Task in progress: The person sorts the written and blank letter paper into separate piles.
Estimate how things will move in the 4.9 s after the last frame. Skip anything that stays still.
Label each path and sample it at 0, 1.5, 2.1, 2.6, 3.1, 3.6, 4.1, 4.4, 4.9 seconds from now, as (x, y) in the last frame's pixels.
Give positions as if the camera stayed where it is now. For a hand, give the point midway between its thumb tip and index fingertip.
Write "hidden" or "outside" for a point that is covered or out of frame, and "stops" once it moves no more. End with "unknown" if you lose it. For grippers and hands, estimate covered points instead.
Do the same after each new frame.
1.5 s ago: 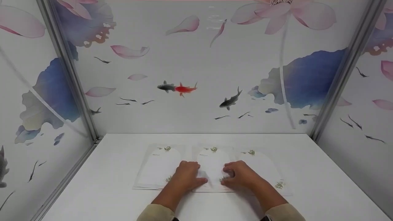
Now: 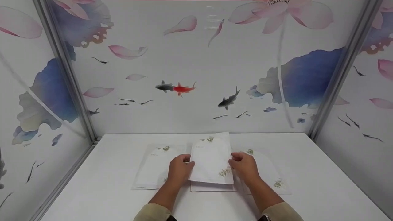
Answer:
written floral letter paper: (211, 159) (164, 166) (159, 167) stops
blank floral letter paper: (212, 187) (212, 187) (212, 187) (212, 187) (212, 187) (212, 187) (212, 187) (212, 187) (209, 168)
left hand: (195, 158) (146, 161) (145, 166) (170, 157) (195, 153) (201, 155) (206, 170) (206, 176) (205, 173)
right hand: (233, 157) (186, 165) (180, 167) (195, 160) (222, 155) (230, 156) (224, 172) (224, 178) (225, 173)

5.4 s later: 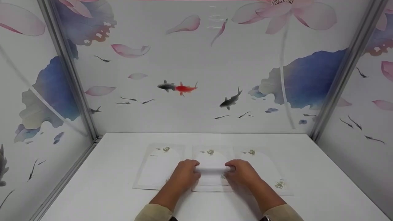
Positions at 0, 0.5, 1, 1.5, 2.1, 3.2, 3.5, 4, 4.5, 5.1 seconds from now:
blank floral letter paper: (213, 166) (212, 167) (212, 168) (218, 164) (250, 167) (268, 181) stops
left hand: (202, 169) (201, 167) (196, 165) (203, 161) (232, 164) (246, 170) (242, 166) (212, 155) (198, 154) (209, 175)
right hand: (228, 170) (229, 169) (234, 166) (242, 162) (274, 166) (287, 169) (279, 163) (247, 159) (228, 159) (223, 179)

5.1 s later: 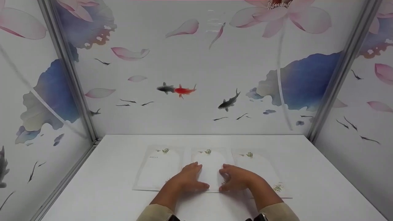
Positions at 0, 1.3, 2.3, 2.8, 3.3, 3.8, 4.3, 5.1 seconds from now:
blank floral letter paper: (212, 169) (213, 169) (214, 162) (218, 161) (241, 160) (262, 163) (262, 172) (262, 173)
left hand: (208, 176) (207, 173) (197, 159) (200, 159) (222, 161) (242, 168) (243, 173) (231, 162)
right hand: (222, 180) (222, 177) (237, 159) (240, 158) (263, 158) (283, 162) (284, 167) (263, 158)

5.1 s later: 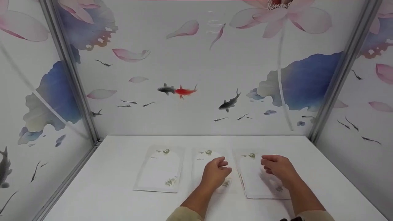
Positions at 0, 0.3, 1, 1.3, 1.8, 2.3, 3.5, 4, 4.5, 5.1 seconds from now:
written floral letter paper: (212, 170) (212, 170) (212, 170) (212, 170) (212, 170) (213, 169) (213, 160) (212, 160) (194, 159) (173, 165)
left hand: (231, 163) (217, 157) (203, 157) (209, 166) (210, 178) (208, 174) (196, 158) (194, 156) (177, 154) (156, 157)
right hand: (263, 159) (247, 158) (226, 161) (221, 170) (222, 180) (224, 175) (235, 158) (233, 156) (216, 157) (196, 162)

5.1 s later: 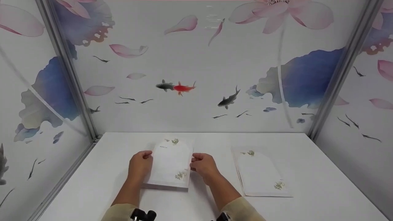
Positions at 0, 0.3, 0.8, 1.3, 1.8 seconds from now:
written floral letter paper: (171, 162) (164, 162) (161, 166) stops
left hand: (155, 155) (148, 155) (144, 158) (152, 152) (179, 148)
right hand: (195, 159) (188, 161) (182, 165) (196, 156) (224, 150)

